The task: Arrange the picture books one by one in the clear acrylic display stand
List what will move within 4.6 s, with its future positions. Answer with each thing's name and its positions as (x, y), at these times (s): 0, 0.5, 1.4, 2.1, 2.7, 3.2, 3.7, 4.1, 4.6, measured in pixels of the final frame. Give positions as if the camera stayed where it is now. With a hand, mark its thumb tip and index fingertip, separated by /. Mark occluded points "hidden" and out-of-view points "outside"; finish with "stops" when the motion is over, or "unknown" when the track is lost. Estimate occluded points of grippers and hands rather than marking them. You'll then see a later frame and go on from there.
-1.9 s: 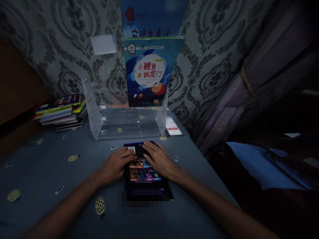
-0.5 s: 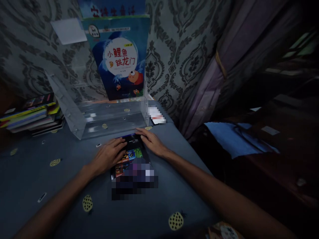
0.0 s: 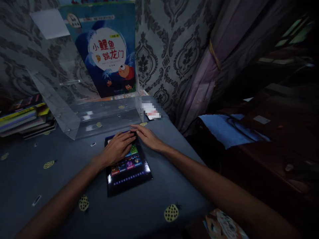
dark navy book with white Chinese title: (127, 161) (126, 157) (124, 163) (128, 210) (114, 145) (115, 136) (116, 132) (114, 124) (111, 66)
left hand: (131, 145)/(137, 138) (137, 169)/(147, 162) (116, 189)/(119, 164) outside/(123, 222) (83, 137)/(97, 132) (89, 125)/(103, 122) unknown
right hand: (136, 131)/(129, 125) (135, 134)/(128, 129) (131, 146)/(124, 141) (169, 210)/(143, 200) (140, 151)/(133, 141) (135, 135)/(132, 122) (135, 134)/(132, 123) (134, 130)/(131, 120) (133, 75)/(128, 68)

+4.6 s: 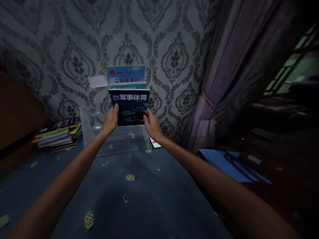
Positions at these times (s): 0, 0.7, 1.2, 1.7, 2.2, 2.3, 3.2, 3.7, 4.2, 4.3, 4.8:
dark navy book with white Chinese title: (130, 108) (133, 119) (133, 119) (133, 120) stops
black book with pink trim: (58, 126) (58, 126) (58, 126) (58, 126) (58, 126) (58, 126) (58, 126) (58, 126) (58, 125) (58, 127) (54, 131)
left hand: (117, 102)/(122, 107) (121, 117)/(121, 118) (121, 119)/(121, 123) (122, 120)/(121, 123) (122, 122)/(121, 127) (123, 123)/(121, 127) (121, 127)/(121, 128) (71, 135)/(73, 135) (76, 127)/(71, 124) (74, 129)/(70, 126) (59, 137)/(62, 135)
right hand: (144, 115)/(141, 111) (146, 121)/(143, 114) (147, 122)/(143, 116) (148, 122)/(143, 115) (149, 125)/(144, 114) (149, 125)/(144, 114) (150, 139)/(147, 128) (144, 162)/(141, 155) (143, 163)/(140, 160) stops

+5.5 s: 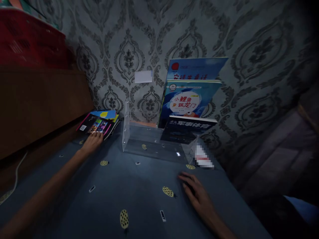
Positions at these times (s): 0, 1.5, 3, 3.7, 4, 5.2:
black book with pink trim: (96, 126) (105, 175) (174, 202) (173, 201) (172, 193) (171, 187)
left hand: (98, 138)/(102, 136) (110, 185)/(117, 180) (147, 222)/(170, 219) (163, 196)/(170, 188) (163, 185)/(171, 179) (155, 167)/(158, 163)
right hand: (183, 183)/(177, 178) (184, 186)/(175, 179) (187, 188)/(178, 182) (186, 188)/(178, 183) (184, 186)/(178, 179) (161, 172)/(160, 161)

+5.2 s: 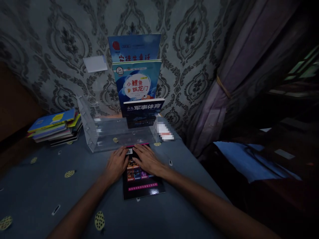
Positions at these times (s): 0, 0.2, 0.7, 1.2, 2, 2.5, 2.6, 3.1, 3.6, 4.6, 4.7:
left hand: (127, 156)/(130, 151) (127, 156)/(130, 151) (127, 156)/(131, 151) (137, 154)/(139, 149) (147, 158)/(149, 151) (147, 159)/(151, 154) (147, 159)/(151, 154) (149, 162)/(152, 156) (149, 163)/(152, 158) (155, 182)/(158, 175) (155, 185)/(158, 178)
right hand: (133, 159)/(131, 149) (140, 156)/(138, 147) (143, 156)/(140, 147) (144, 155)/(142, 147) (150, 151)/(143, 145) (150, 150)/(143, 145) (150, 150)/(143, 145) (152, 146)/(146, 143) (153, 151)/(147, 147) (156, 159)/(148, 154) (156, 158)/(149, 154)

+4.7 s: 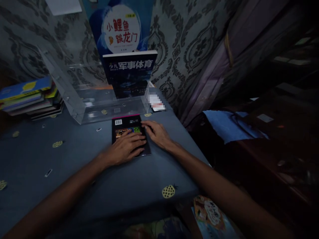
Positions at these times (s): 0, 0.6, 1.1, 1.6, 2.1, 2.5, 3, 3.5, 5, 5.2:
black book with pink trim: (130, 136) (129, 136) (129, 137) (129, 136) (125, 144) (125, 145) (123, 149) stops
left hand: (143, 148)/(147, 143) (146, 158)/(151, 152) (130, 170)/(138, 159) (113, 168)/(121, 160) (111, 150)/(116, 145) (121, 133)/(123, 129) (145, 144)/(137, 133) (143, 144)/(140, 140) (141, 144)/(140, 137) (141, 143)/(140, 139)
right hand: (145, 126)/(139, 123) (145, 127)/(139, 123) (146, 139)/(140, 134) (140, 160)/(133, 149) (136, 175)/(130, 165) (140, 137)/(136, 134) (150, 125)/(145, 123) (151, 124)/(146, 123) (150, 129)/(146, 131) (149, 129)/(144, 132)

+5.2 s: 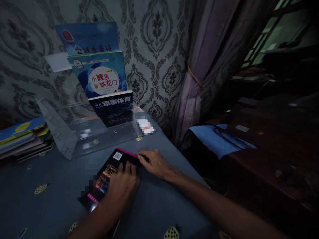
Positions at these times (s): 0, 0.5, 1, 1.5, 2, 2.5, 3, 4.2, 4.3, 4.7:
black book with pink trim: (111, 183) (112, 185) (111, 185) (112, 184) (111, 180) (118, 168) (119, 166) (117, 166) stops
left hand: (133, 173)/(132, 167) (134, 170)/(132, 171) (132, 171)/(132, 169) (133, 171)/(132, 171) (126, 170)/(128, 161) (121, 160)/(124, 151) (123, 158)/(124, 149) (132, 191)/(138, 183) (131, 192)/(138, 183) (110, 203)/(120, 194)
right hand: (139, 155)/(135, 159) (141, 148)/(136, 147) (139, 152)/(134, 152) (139, 154)/(134, 156) (136, 157)/(130, 156) (129, 150)/(124, 146) (129, 149)/(123, 144) (132, 166)/(125, 156) (134, 171)/(126, 159) (134, 187)/(127, 166)

